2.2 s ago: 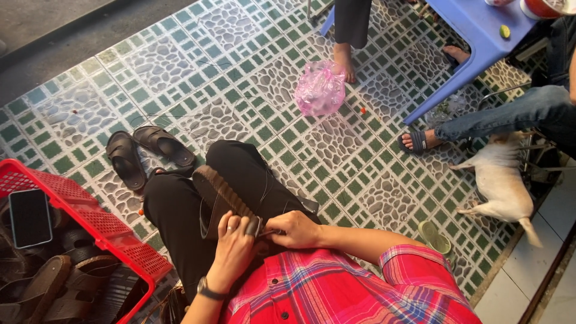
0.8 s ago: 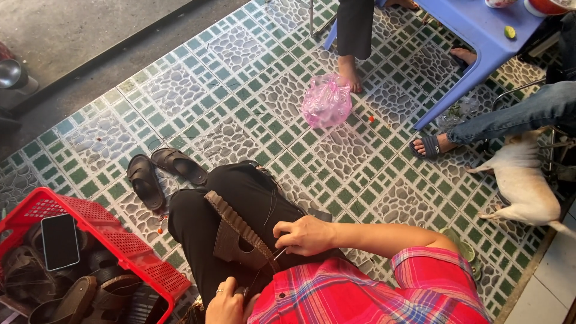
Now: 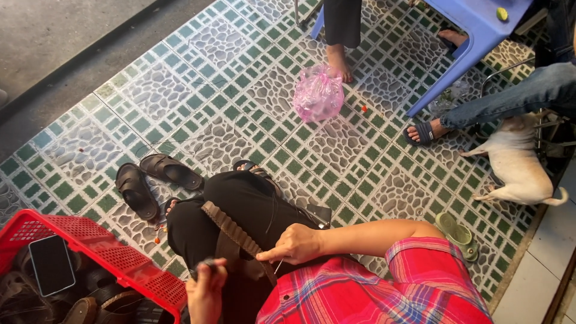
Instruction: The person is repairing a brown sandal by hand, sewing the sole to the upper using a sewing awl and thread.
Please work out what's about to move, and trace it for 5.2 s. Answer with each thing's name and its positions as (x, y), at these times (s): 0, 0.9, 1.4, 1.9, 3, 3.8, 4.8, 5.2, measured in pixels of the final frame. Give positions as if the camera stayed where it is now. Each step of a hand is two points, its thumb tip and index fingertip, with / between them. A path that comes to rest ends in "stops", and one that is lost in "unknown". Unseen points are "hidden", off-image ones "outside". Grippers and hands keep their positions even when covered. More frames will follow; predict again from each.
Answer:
brown sandal with ridged sole: (236, 239) (241, 243) (241, 246) (242, 246) (242, 243) (245, 236) stops
sewing awl: (280, 263) (291, 257) (288, 261) (291, 261) (291, 261) (294, 252) (282, 262) hidden
thin sewing thread: (248, 264) (251, 279) (260, 288) (265, 285) (280, 280) (217, 306) (267, 286) (286, 274)
left hand: (205, 266)/(224, 261) (204, 297)/(222, 293) (201, 312)/(228, 311) (231, 303)/(247, 287) (281, 294)/(271, 286) (282, 282)/(256, 257) (264, 291)/(256, 287) (284, 286)/(278, 280)
right hand: (271, 258)/(258, 257) (289, 259)/(285, 259) (287, 261)/(283, 260) (289, 271)/(270, 253) (285, 267)/(278, 268) (295, 260)/(278, 258) (286, 263)/(284, 258) (287, 258)/(281, 256)

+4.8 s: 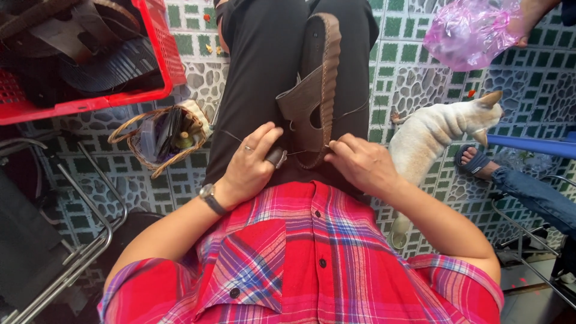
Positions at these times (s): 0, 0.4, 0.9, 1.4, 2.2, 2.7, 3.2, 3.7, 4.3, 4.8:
sewing awl: (328, 147) hidden hidden hidden hidden hidden (328, 160) (347, 149) hidden hidden
thin sewing thread: (299, 153) (314, 157) (317, 163) (328, 154) (325, 157) (278, 149) (224, 144) (285, 139) (243, 123) (311, 159)
left hand: (293, 154)/(288, 144) (302, 164)/(301, 155) (303, 159)/(298, 150) (266, 175)/(260, 179) (264, 175)/(257, 182) (141, 147)/(144, 148) (284, 167)/(299, 171) (271, 123)/(269, 102) (315, 152)/(317, 126) (299, 163)/(301, 155)
right hand: (331, 151)/(333, 145) (334, 148)/(332, 141) (359, 155)/(336, 143) (343, 176)/(340, 183) (344, 173)/(343, 171) (506, 137)/(507, 124) (329, 144)/(317, 131) (342, 152)/(327, 139) (336, 148)/(333, 144) (329, 142)/(333, 144)

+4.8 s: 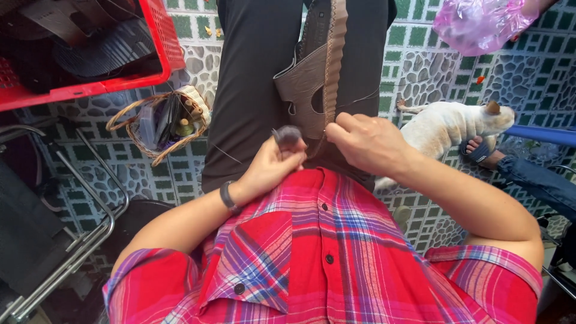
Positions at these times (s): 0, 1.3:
left hand: (303, 154)/(305, 145) (303, 151)/(296, 137)
right hand: (335, 133)/(338, 135) (351, 142)/(336, 131)

